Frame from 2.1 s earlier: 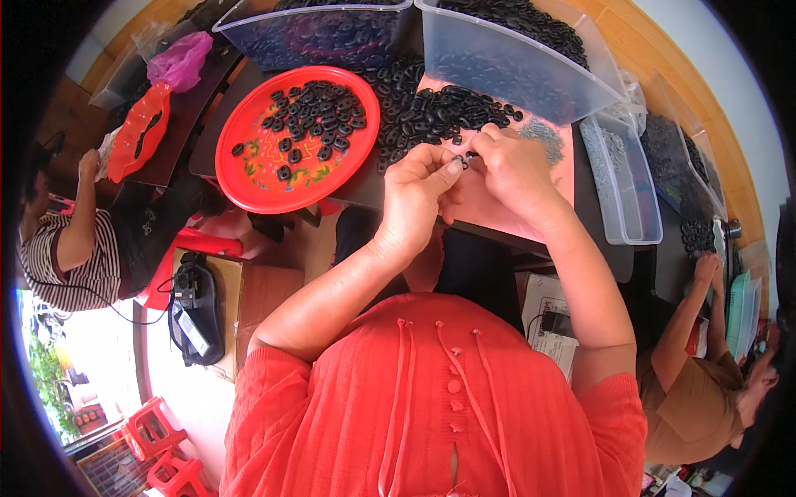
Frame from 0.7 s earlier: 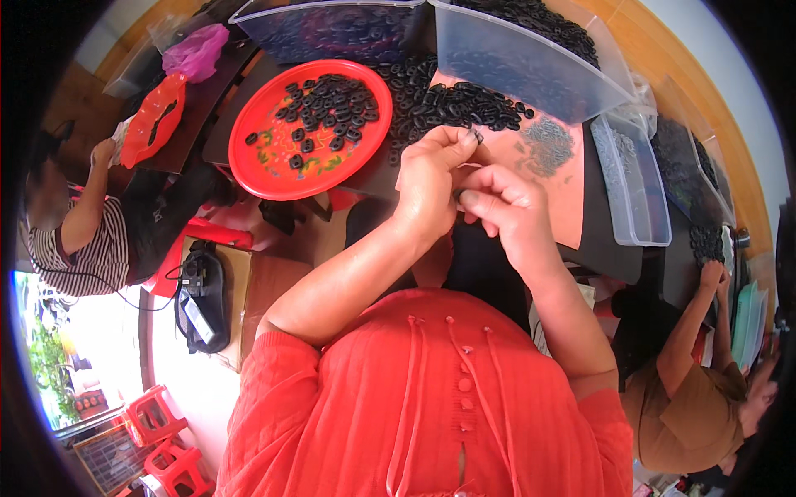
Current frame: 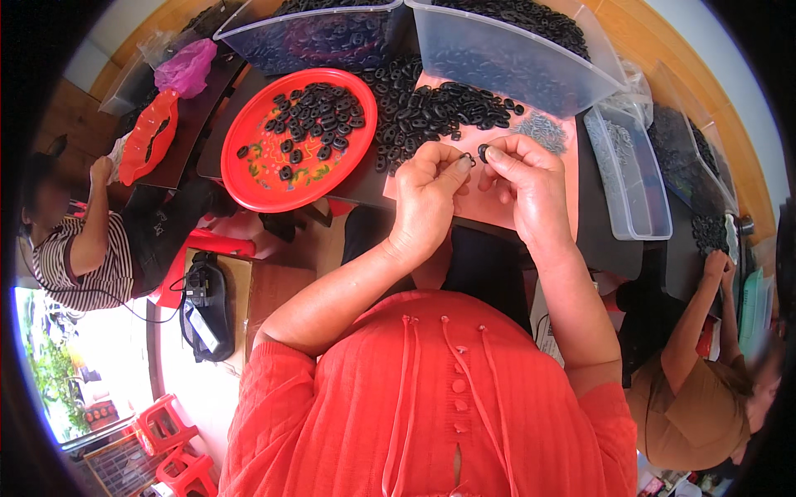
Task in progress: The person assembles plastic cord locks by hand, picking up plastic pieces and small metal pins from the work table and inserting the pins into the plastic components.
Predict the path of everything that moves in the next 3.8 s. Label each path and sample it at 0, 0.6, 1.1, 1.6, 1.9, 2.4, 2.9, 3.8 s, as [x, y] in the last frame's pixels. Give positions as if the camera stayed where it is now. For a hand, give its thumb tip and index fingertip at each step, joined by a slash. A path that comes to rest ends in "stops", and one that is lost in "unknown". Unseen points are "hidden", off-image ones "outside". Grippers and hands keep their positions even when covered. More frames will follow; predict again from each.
black oval cord lock shell: [483, 153] [471, 160] [472, 160] [466, 173] [471, 174] [472, 181] [471, 234] [463, 249]
left hand: [464, 161]/[465, 168] [464, 165]/[464, 174] [464, 166]/[464, 170] [438, 268]/[439, 263] [421, 267]/[421, 260] [441, 272]/[441, 268] [474, 254]/[472, 225] [474, 264]/[464, 249]
right hand: [492, 151]/[487, 154] [478, 160]/[476, 162] [478, 160]/[480, 168] [470, 180]/[482, 173] [475, 184]/[485, 173] [478, 183]/[491, 185] [475, 228]/[483, 243] [476, 245]/[477, 259]

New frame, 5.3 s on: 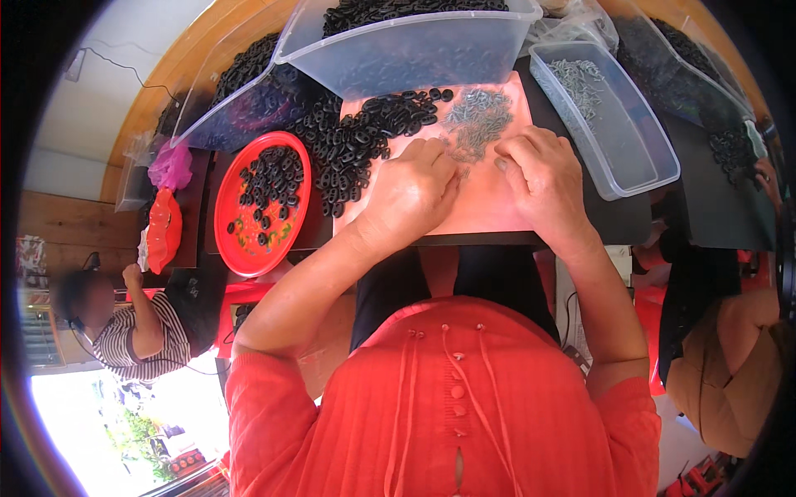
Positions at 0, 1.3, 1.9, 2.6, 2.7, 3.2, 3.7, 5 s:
small black plastic cord lock insert: hidden hidden [403, 171] [415, 186] [419, 189] [421, 185] [405, 190] [411, 190]
left hand: [453, 179]/[450, 173] [395, 209]/[393, 212] [393, 175]/[393, 165] [413, 192]/[403, 182] [418, 195]/[407, 186] [419, 187]/[420, 186] [396, 189]/[399, 184] [405, 189]/[404, 185]
right hand: [505, 159]/[506, 152] [441, 201]/[435, 201] [442, 182]/[438, 174] [445, 170]/[445, 171] [448, 170]/[444, 168] [427, 182]/[428, 181] [417, 188]/[418, 188] [419, 186]/[424, 183]

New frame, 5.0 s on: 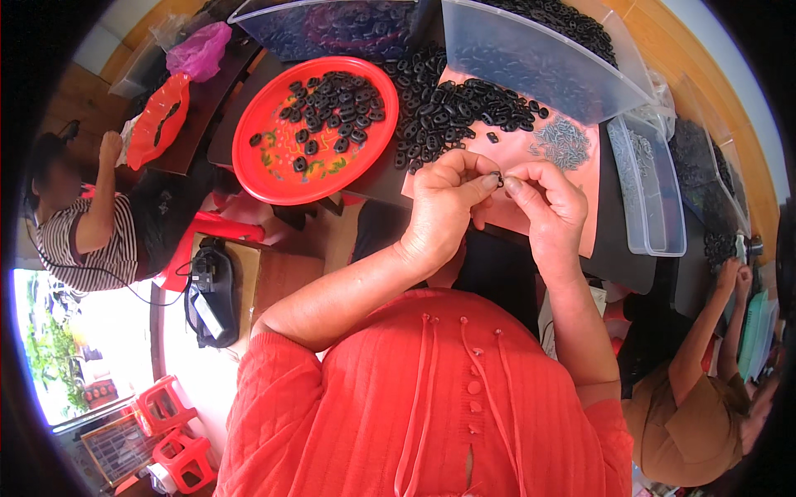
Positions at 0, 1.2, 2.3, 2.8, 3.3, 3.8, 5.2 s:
small black plastic cord lock insert: [499, 180] [514, 194] [516, 198] [515, 196] [505, 196] [506, 198] [508, 213]
small metal pin: [504, 181] [523, 195] [520, 196] [522, 195] [511, 195] hidden [518, 216]
left hand: [494, 177]/[493, 172] [503, 185]/[506, 193] [510, 195]/[507, 200] [509, 189]/[508, 198] [503, 194]/[501, 199] [502, 199]/[501, 200] [504, 219]/[498, 214]
right hand: [510, 180]/[516, 180] [526, 199]/[533, 194] [524, 198]/[529, 196] [527, 198]/[533, 199] [517, 198]/[523, 198] [519, 200]/[523, 201] [509, 152]/[507, 144]

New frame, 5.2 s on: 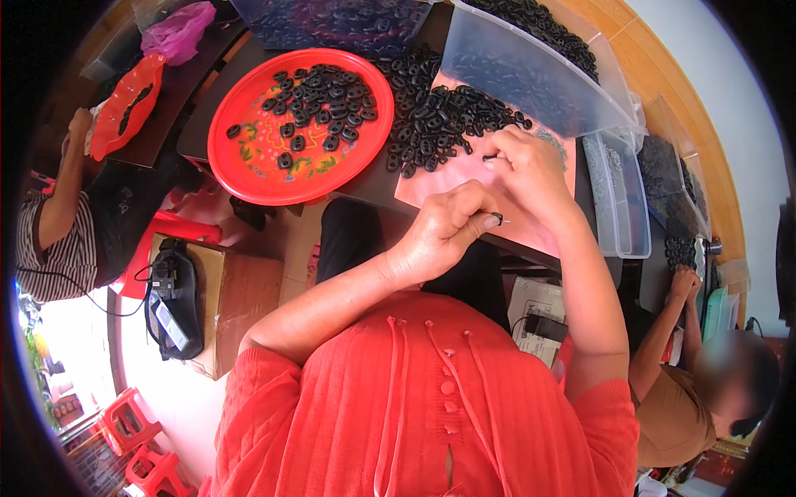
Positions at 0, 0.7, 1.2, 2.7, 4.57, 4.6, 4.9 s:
small black plastic cord lock insert: [496, 219] [497, 220] [495, 222] [493, 215] [479, 167] stops
black oval cord lock shell: hidden hidden hidden [476, 163] [495, 160] stops
left hand: [492, 224]/[487, 219] [493, 223]/[489, 218] [491, 225]/[489, 220] [487, 220]/[487, 216] [475, 167]/[472, 172] stops

